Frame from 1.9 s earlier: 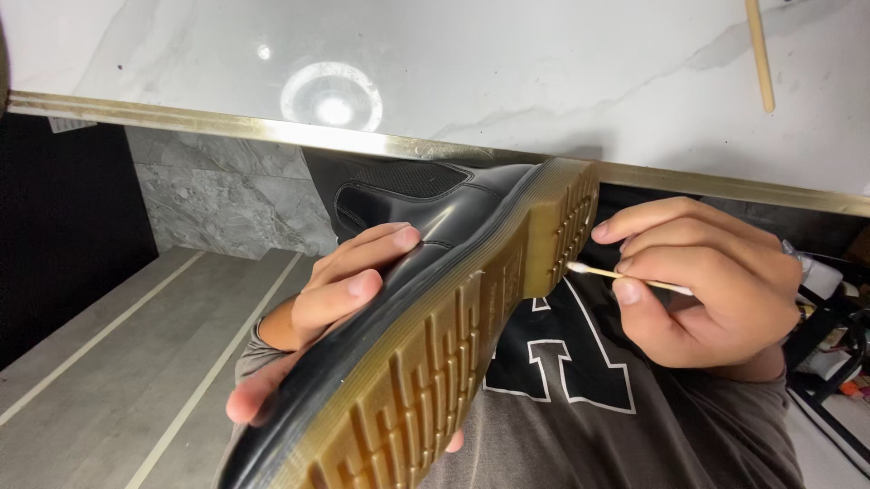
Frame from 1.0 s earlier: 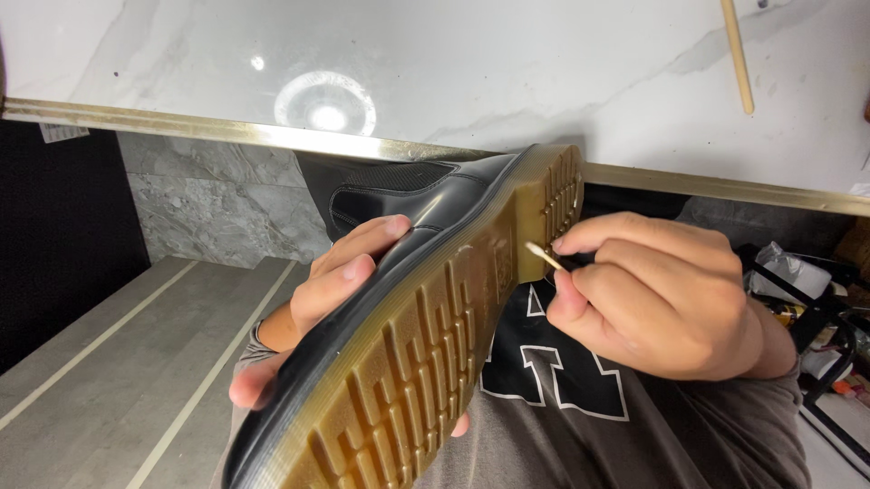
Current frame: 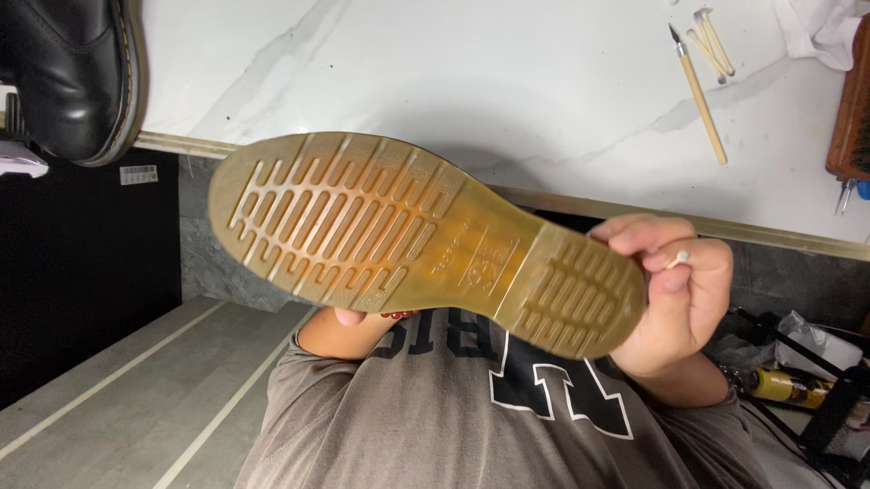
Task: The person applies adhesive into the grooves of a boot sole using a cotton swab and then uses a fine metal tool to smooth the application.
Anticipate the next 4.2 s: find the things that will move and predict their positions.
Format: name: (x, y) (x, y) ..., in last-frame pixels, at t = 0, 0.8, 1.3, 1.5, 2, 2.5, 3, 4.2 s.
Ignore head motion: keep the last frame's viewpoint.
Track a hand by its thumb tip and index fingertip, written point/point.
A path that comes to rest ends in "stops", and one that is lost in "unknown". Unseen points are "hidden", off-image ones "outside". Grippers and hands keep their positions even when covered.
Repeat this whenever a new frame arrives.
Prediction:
black boot with amber sole: (428, 244) (472, 243) (494, 250) (499, 250) (503, 262) (492, 269) (494, 268) (491, 262)
wooden cotton swab: (674, 262) (557, 265) (569, 277) (560, 277) (560, 272) (555, 271) (553, 269) (549, 259)
left hand: (360, 305)/(418, 197) (382, 235)/(453, 181) (409, 251)/(479, 201) (415, 246)/(482, 204) (425, 256)/(493, 208) (407, 255)/(486, 229) (410, 252)/(483, 224) (409, 247)/(482, 216)
right hand: (683, 261)/(663, 250) (563, 262)/(570, 254) (573, 261)/(586, 255) (566, 269)/(575, 258) (564, 267)/(570, 259) (559, 264)/(567, 257) (561, 263)/(563, 254) (554, 256)/(559, 251)

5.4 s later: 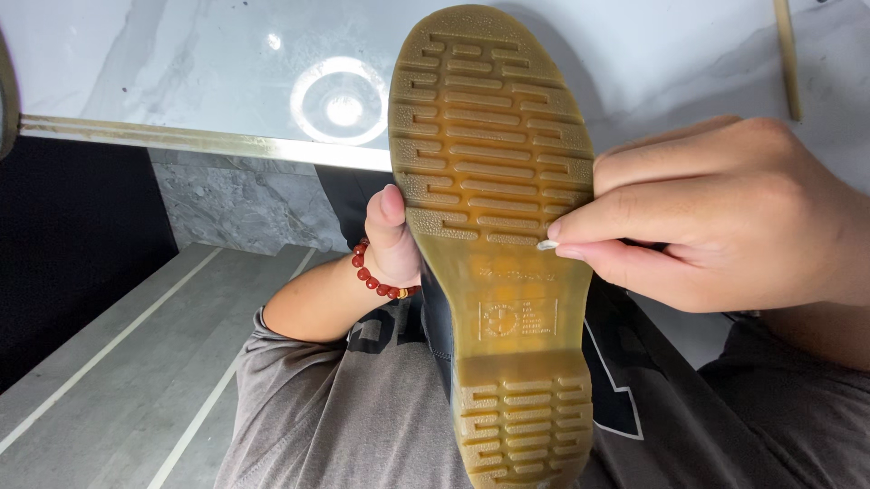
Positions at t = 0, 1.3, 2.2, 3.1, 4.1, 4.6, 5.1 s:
black boot with amber sole: (500, 242) (506, 240) (499, 245) (492, 249) (466, 235) (470, 236) (496, 253)
wooden cotton swab: (555, 244) (543, 232) (537, 248) (532, 250) (557, 186) (584, 220) (574, 232)
left hand: (392, 192)/(484, 175) (406, 199)/(492, 178) (399, 208)/(482, 188) (392, 210)/(474, 187) (362, 156)/(449, 99) (374, 161)/(473, 136) (395, 176)/(497, 143)
right hand: (570, 242)/(572, 233) (551, 243)/(562, 231) (554, 255)/(556, 242) (538, 256)/(552, 249) (535, 223)/(554, 217) (558, 242)/(569, 239) (558, 248)/(570, 241)

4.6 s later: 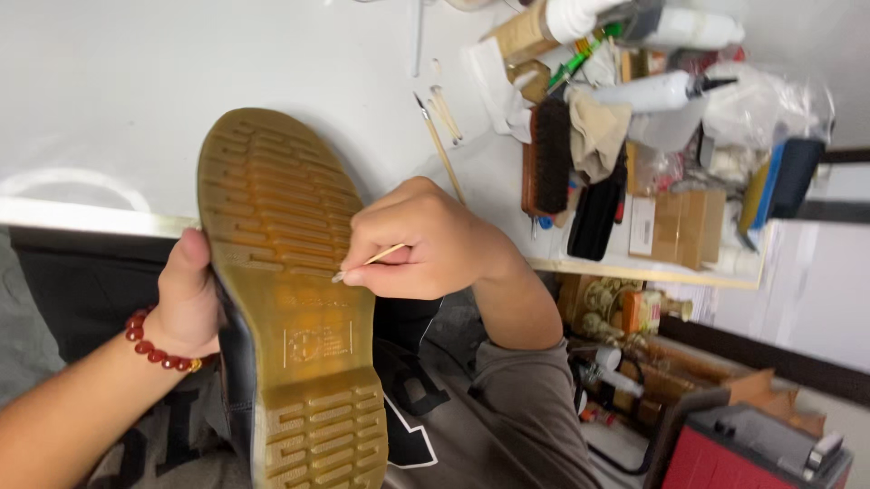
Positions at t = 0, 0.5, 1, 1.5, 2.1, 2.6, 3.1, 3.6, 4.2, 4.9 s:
black boot with amber sole: (292, 299) (318, 310) (322, 301) (320, 312) (332, 312) (333, 316) (331, 317) (326, 320) (341, 297) (337, 285)
wooden cotton swab: (371, 261) (365, 270) (371, 271) (338, 294) (351, 293) (354, 303) (352, 303) (370, 317) (339, 309) (333, 313)
left hand: (191, 236)/(289, 218) (214, 248)/(309, 222) (221, 243)/(324, 231) (212, 262)/(306, 234) (229, 265)/(311, 255) (232, 277)/(317, 261) (228, 285)/(316, 258) (206, 292)/(306, 266) (264, 312)/(320, 225) (293, 326)/(320, 224)
right hand: (356, 279)/(363, 275) (357, 284)/(364, 276) (361, 284)/(377, 280) (346, 300)/(352, 292) (360, 293)/(381, 290) (358, 304)/(387, 298) (358, 310)/(374, 306) (375, 308)/(377, 306) (358, 303)/(354, 288) (346, 309)/(347, 301)

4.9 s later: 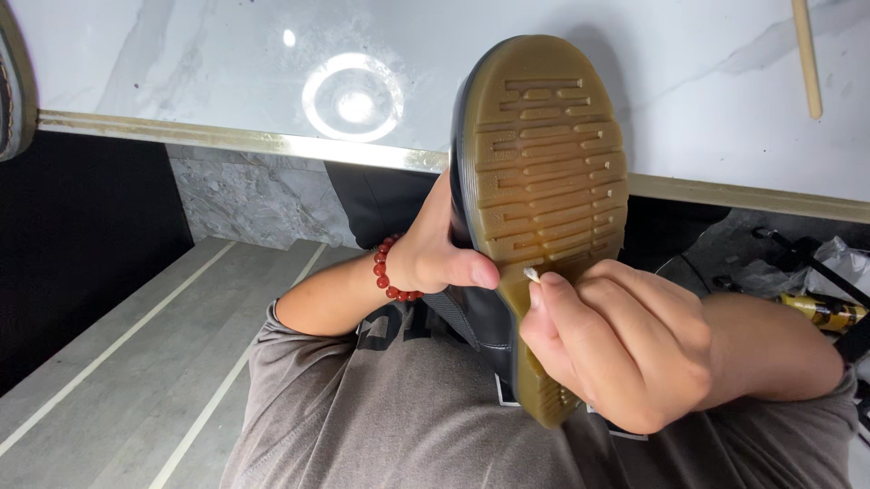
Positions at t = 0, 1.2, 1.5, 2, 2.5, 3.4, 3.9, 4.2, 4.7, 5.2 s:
black boot with amber sole: (536, 231) (529, 234) (508, 221) (490, 212) (512, 235) (512, 263) (518, 251) (511, 251) (486, 264) (484, 262)
wooden cotton swab: (534, 277) (539, 293) (559, 282) (595, 304) (556, 276) (551, 274) (529, 275) (513, 277) (569, 295) (586, 298)
left hand: (483, 276)/(522, 146) (474, 312)/(517, 188) (505, 324)/(509, 219) (463, 298)/(474, 190) (407, 209)/(495, 175) (436, 217)/(507, 152) (447, 233)/(500, 150) (447, 234)/(513, 167) (419, 238)/(512, 154) (416, 239)/(513, 160)
right hand: (550, 274)/(555, 268) (550, 294)/(559, 281) (564, 268)/(575, 268) (556, 279)/(580, 288) (556, 265)/(579, 266) (535, 267)/(546, 274) (547, 273)/(561, 290) (529, 279)/(538, 291) (581, 289)/(595, 297) (593, 292)/(608, 287)

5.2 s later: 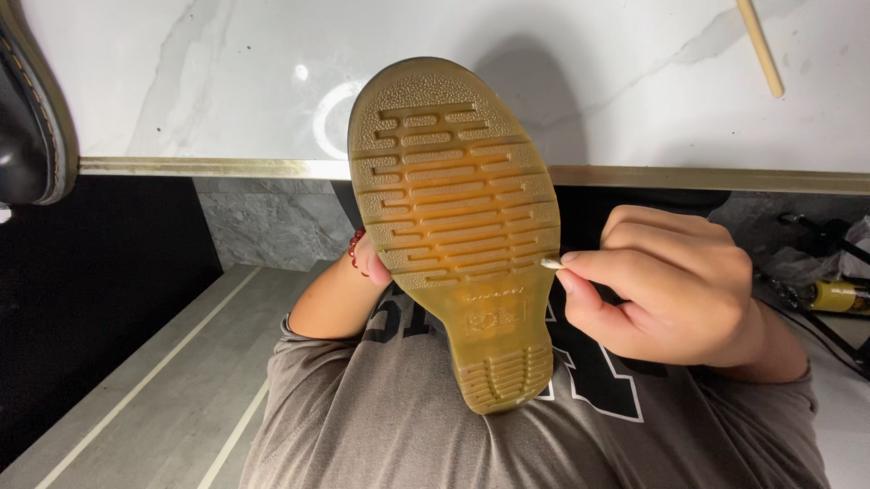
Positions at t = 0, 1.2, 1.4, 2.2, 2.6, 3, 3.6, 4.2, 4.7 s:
wooden cotton swab: (559, 265) (535, 272) (532, 263) (537, 269) (532, 269) (530, 264) (555, 262) (584, 248) hidden
left hand: (399, 223)/(491, 141) (385, 261)/(472, 182) (380, 275)/(463, 201) (381, 284)/(463, 212) (380, 285)/(462, 212) (385, 282)/(466, 211) (398, 244)/(487, 153) (394, 250)/(480, 141) (369, 251)/(466, 136)
right hand: (567, 259)/(577, 251) (546, 253)/(554, 259) (545, 251)/(555, 250) (548, 257)/(568, 265) (547, 263)/(573, 276) (535, 261)/(588, 281) (560, 255)/(564, 237) (563, 253)/(576, 241) outside

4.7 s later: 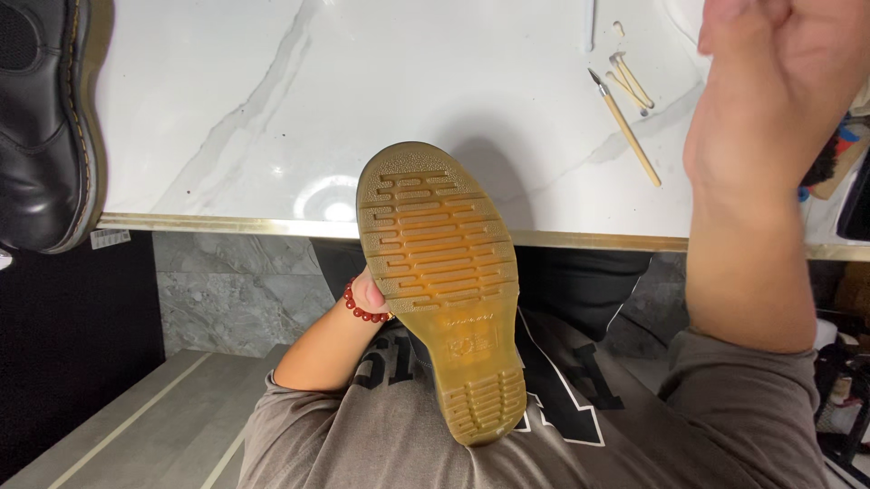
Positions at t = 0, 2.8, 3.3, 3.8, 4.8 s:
wooden cotton swab: hidden hidden (550, 239) (508, 296) (513, 290)
left hand: (373, 295)/(452, 208) (381, 280)/(449, 217) (377, 295)/(445, 215) (380, 316)/(457, 238) (383, 326)/(455, 258)

